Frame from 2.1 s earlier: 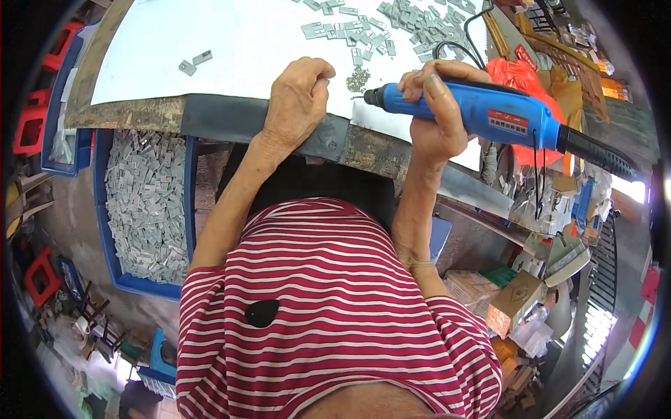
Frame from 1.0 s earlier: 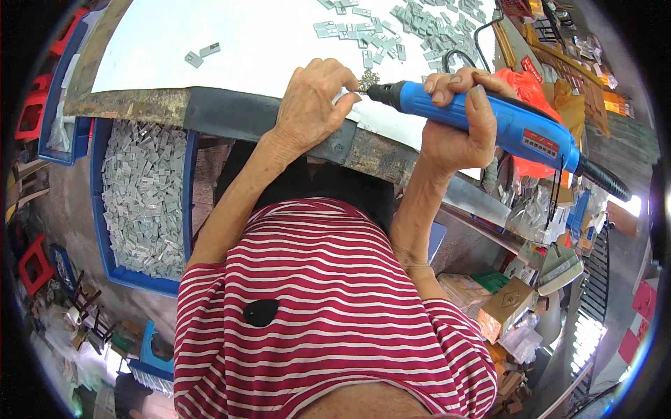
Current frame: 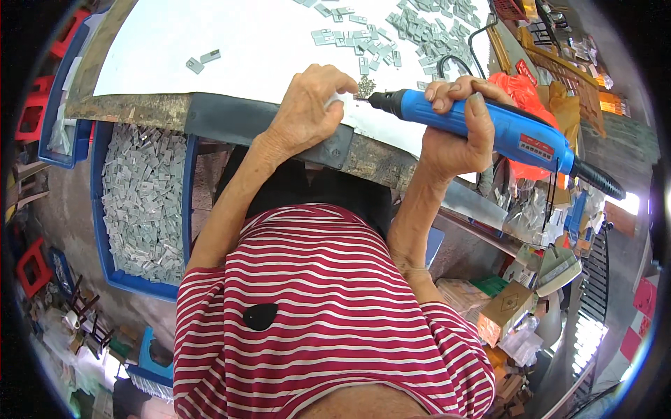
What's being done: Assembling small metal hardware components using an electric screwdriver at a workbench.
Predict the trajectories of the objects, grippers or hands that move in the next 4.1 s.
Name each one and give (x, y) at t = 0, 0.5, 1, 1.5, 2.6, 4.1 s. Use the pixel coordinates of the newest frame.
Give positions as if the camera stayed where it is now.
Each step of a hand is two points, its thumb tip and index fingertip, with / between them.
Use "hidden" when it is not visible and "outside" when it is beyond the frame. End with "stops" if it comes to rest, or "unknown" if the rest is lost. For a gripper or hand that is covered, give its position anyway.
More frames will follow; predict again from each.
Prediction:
blue electric screwdriver: (498, 127) (511, 146) (509, 144) (509, 138) (432, 28) (452, 89)
small grey metal plate: hidden hidden hidden (337, 65) (337, 80) (334, 81)
left hand: (343, 102)/(349, 90) (348, 69)/(371, 60) (323, 64)/(343, 59) (333, 70)/(327, 57) (328, 78)/(329, 74) (326, 80)/(334, 71)
right hand: (477, 105)/(486, 80) (493, 124)/(501, 100) (486, 118)/(498, 96) (484, 112)/(494, 87) (373, 14)/(379, 3) (402, 75)/(420, 47)

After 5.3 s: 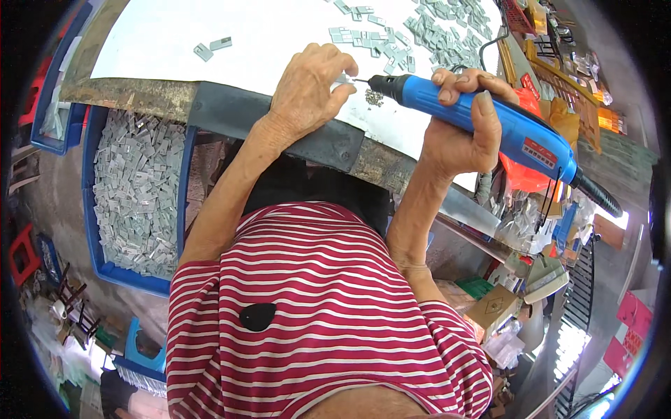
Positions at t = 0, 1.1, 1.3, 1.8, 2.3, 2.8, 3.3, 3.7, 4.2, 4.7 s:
blue electric screwdriver: (501, 125) (503, 123) (503, 123) (501, 123) (502, 111) (483, 72) (476, 65) (473, 64) (462, 48) (455, 48)
right hand: (481, 103)/(493, 76) (485, 107)/(494, 78) (484, 106)/(491, 76) (479, 103)/(484, 73) (472, 83)/(481, 60) (432, 40)/(442, 30) (422, 34)/(432, 28) (418, 32)/(429, 25) (406, 30)/(404, 18) (388, 35)/(395, 18)

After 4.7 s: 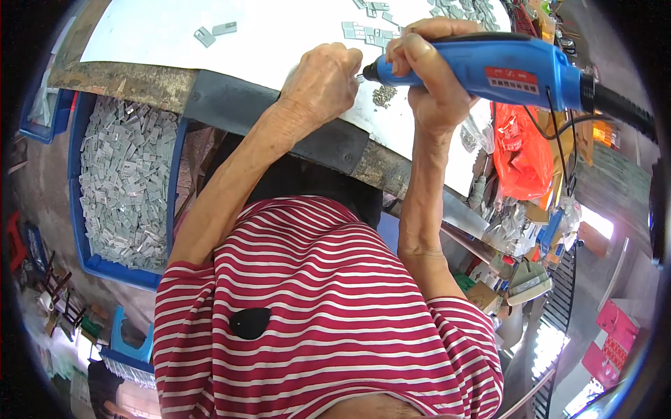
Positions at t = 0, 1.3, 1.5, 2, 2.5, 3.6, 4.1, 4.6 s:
blue electric screwdriver: (482, 68) (520, 166) (517, 157) (524, 171) (524, 170) (523, 164) stops
small grey metal plate: (359, 79) (291, 51) (257, 40) (248, 40) stops
left hand: (348, 78)/(347, 70) (294, 52)/(289, 47) (261, 44)/(258, 37) (381, 99)/(383, 84) (384, 100)/(381, 92) stops
right hand: (416, 43)/(426, 26) (498, 136)/(513, 119) (496, 127)/(509, 112) (512, 146)/(526, 129) (510, 149)/(527, 128) (510, 147)/(521, 123) stops

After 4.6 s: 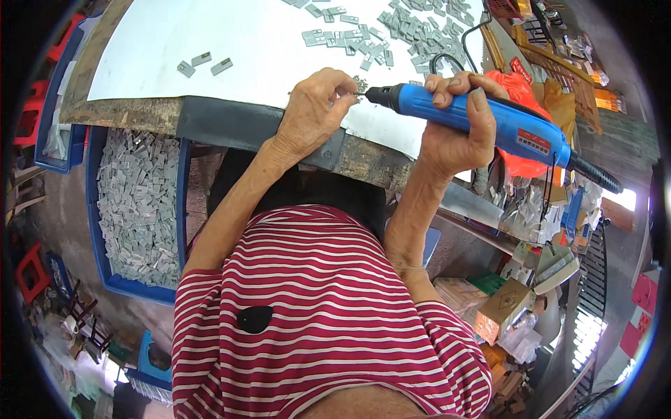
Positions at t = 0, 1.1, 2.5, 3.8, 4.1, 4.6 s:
blue electric screwdriver: (497, 119) (497, 131) (489, 93) (420, 20) (422, 23) (426, 22)
small grey metal plate: (311, 34) (315, 46) (315, 72) (322, 79) stops
left hand: (354, 98)/(352, 90) (312, 52)/(315, 33) (311, 76)/(309, 67) (314, 82)/(314, 73) stops
right hand: (477, 102)/(481, 77) (477, 115)/(483, 87) (451, 69)/(455, 44) (358, 5)/outside (362, 7)/outside (364, 4)/outside

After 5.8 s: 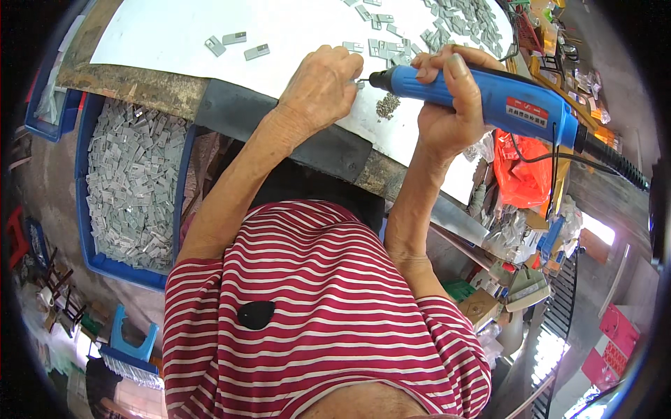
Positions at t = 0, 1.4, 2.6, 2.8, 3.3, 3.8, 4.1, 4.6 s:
blue electric screwdriver: (495, 98) (491, 105) (472, 42) (461, 46) (471, 53) (465, 47) (479, 93) (493, 129)
right hand: (451, 60)/(463, 47) (443, 70)/(457, 50) (386, 33)/(407, 15) (386, 33)/(394, 23) (408, 32)/(412, 24) (395, 40)/(399, 30) (402, 71)/(423, 51) (437, 103)/(449, 74)

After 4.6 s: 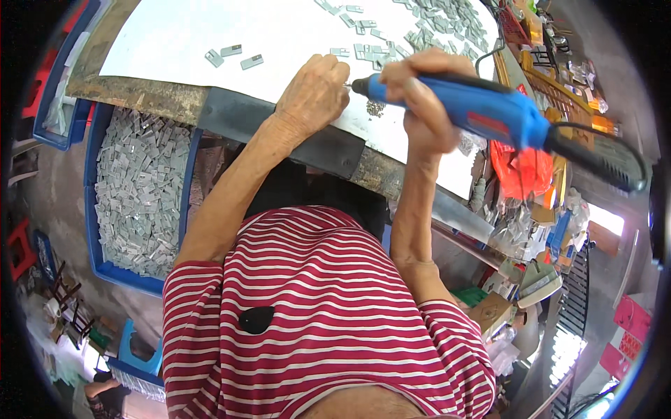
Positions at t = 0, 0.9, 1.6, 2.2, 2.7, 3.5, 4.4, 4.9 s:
blue electric screwdriver: (470, 106) (504, 164) (490, 156) (497, 163) (512, 173) (518, 180) (514, 188) (519, 180)
small grey metal plate: (346, 87) (311, 76) (266, 55) stops
left hand: (341, 87)/(337, 81) (305, 75)/(300, 70) (262, 56)/(264, 49) (364, 120)/(364, 108) (370, 106)/(369, 103) (361, 92)/(373, 100) (364, 97)/(369, 105) (363, 91)/(373, 104)
right hand: (414, 88)/(421, 61) (478, 137)/(491, 118) (458, 134)/(467, 110) (482, 149)/(489, 118) (508, 160)/(520, 129) (515, 180)/(531, 138) (492, 169)/(523, 141) (505, 173)/(523, 131)

